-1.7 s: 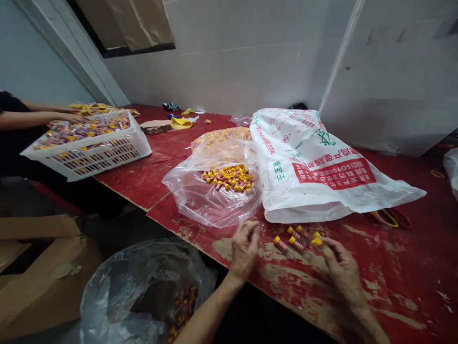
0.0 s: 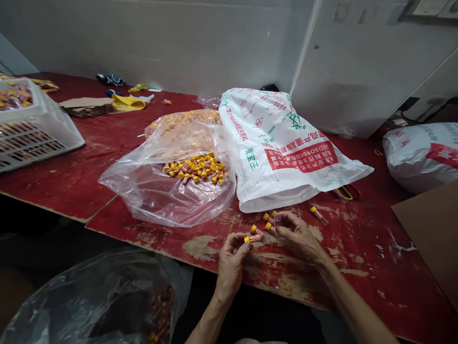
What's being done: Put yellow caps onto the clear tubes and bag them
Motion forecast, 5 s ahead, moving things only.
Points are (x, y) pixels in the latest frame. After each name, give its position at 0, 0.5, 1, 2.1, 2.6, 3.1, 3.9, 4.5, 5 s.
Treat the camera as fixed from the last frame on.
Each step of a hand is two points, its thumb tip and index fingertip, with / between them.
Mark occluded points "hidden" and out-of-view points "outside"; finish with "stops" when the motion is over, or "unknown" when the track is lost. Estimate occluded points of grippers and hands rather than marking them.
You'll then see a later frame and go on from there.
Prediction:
clear tube with yellow cap: (253, 238) (263, 247) (265, 248) hidden hidden hidden (303, 218) stops
clear tube with yellow cap: hidden hidden hidden (205, 195) (207, 209) (199, 210) (263, 245) (323, 216) (317, 215)
left hand: (248, 243)/(245, 237) (256, 251)/(255, 245) (258, 256)/(262, 243) (206, 196)/(206, 192) (206, 215)/(209, 211) (200, 214)/(197, 211) (258, 251)/(260, 240) (199, 188)/(204, 186) (203, 176)/(207, 177)
right hand: (278, 227)/(275, 219) (268, 251)/(267, 243) (265, 254)/(265, 246) unknown

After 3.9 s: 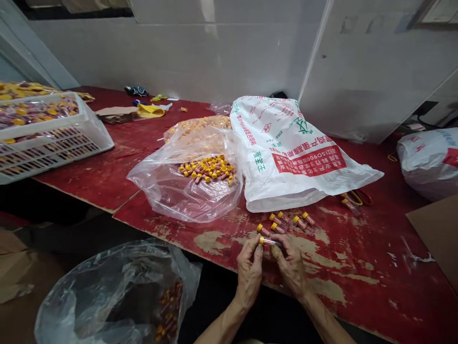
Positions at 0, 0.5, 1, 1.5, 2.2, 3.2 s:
clear tube with yellow cap: (269, 242) (331, 219) (324, 218) stops
yellow cap with pink insert: hidden hidden hidden (212, 193) (262, 238) (260, 253)
clear tube: hidden hidden hidden hidden (276, 239) (273, 257)
left hand: (264, 246)/(266, 236) (211, 186)/(216, 185) (214, 176)/(218, 177) (213, 193)/(213, 193) (263, 242)/(260, 234) (258, 257)/(257, 246)
right hand: (274, 247)/(270, 240) (329, 220)/(329, 216) (289, 192)/(287, 192) (287, 187)/(286, 185) (280, 247)/(273, 236) (273, 263)/(266, 253)

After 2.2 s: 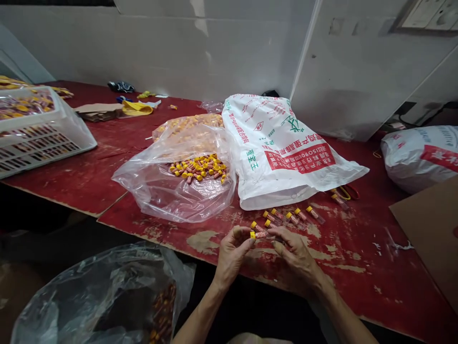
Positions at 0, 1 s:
yellow cap with pink insert: (254, 234) (252, 250)
clear tube: (268, 235) (265, 253)
left hand: (255, 239)/(252, 231) (251, 254)/(249, 243)
right hand: (272, 242)/(265, 232) (265, 258)/(259, 249)

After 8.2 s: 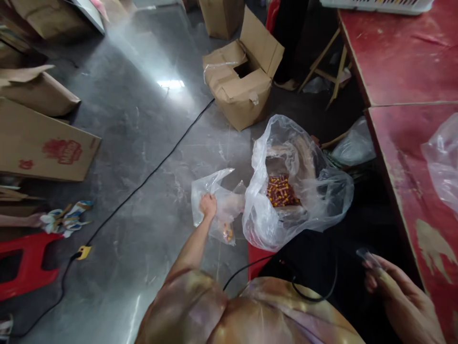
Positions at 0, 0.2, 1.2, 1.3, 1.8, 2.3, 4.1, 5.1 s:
yellow cap with pink insert: hidden (214, 239) (226, 232) (229, 230) (226, 240) (224, 241) hidden hidden
clear tube: (367, 259) (330, 234) hidden hidden hidden hidden outside outside
small clear plastic bag: (217, 204) (217, 208) (226, 228) (230, 227) (221, 223) (219, 233) hidden hidden
left hand: (217, 196)/(212, 195) (218, 234)/(220, 239) (243, 272)/(235, 275) (229, 220)/(242, 233) (232, 242)/(232, 240) (213, 227)/(220, 232) outside outside
right hand: (372, 267)/(368, 258) (334, 241)/(327, 231) (253, 251)/(250, 249) (249, 270)/(248, 265) (251, 294)/(252, 286) (250, 300)/(251, 294) outside outside

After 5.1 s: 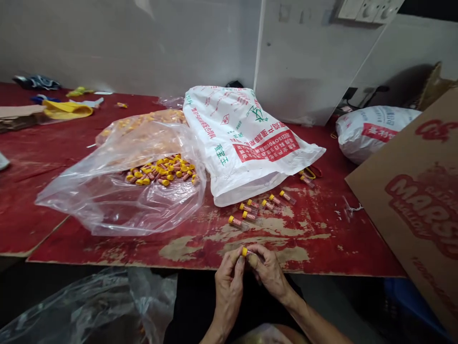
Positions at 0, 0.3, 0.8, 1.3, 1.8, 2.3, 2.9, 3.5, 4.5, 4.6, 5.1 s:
clear tube: (253, 255) (275, 241) (280, 243) (284, 244) (226, 276) (231, 275) (238, 277) (234, 284) (237, 272) (237, 272) (233, 282)
yellow cap with pink insert: (245, 251) (266, 237) (272, 240) (277, 243) (221, 261) (227, 265) (230, 261) hidden (231, 256) (230, 256) hidden
clear tube with yellow cap: (236, 222) (236, 222) (236, 222) (236, 222) (236, 224) (249, 233) (268, 247) (238, 279) (244, 268) (244, 268) hidden
clear tube with yellow cap: (250, 216) (250, 216) (250, 216) (250, 216) (250, 216) (250, 216) (250, 216) (250, 224) (274, 236) (262, 241) (236, 276)
left hand: (246, 256)/(248, 249) (240, 246)/(239, 237) (239, 249)/(239, 243) (259, 252)/(259, 246) (219, 258)/(223, 254) (230, 260)/(237, 254) (239, 254)/(245, 247) (233, 259)/(238, 253) (242, 247)/(243, 244) (240, 247)/(243, 244) (223, 253)/(232, 259)
right hand: (247, 253)/(244, 254) (272, 234)/(274, 243) (289, 238)/(291, 244) (281, 241)/(278, 247) (237, 226)/(234, 221) (280, 240)/(282, 246) (267, 244)/(265, 248) (252, 225)/(250, 222) (271, 228)/(273, 239) (264, 233)/(261, 242) (248, 214)/(249, 210)

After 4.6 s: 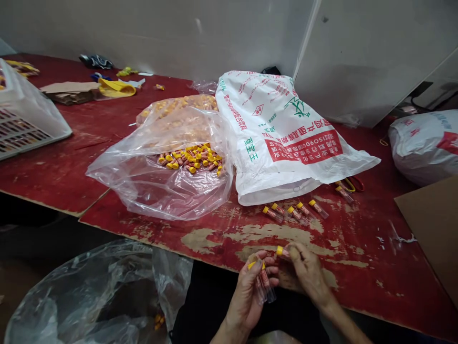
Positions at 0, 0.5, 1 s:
clear tube: (258, 286) (254, 296) (251, 290)
clear tube with yellow cap: (286, 253) (256, 288) (256, 284)
left hand: (264, 260)/(265, 254) (245, 261)/(253, 269) (250, 264)/(258, 262)
right hand: (289, 246)/(284, 254) (272, 220)/(272, 215) (292, 239)/(295, 244)

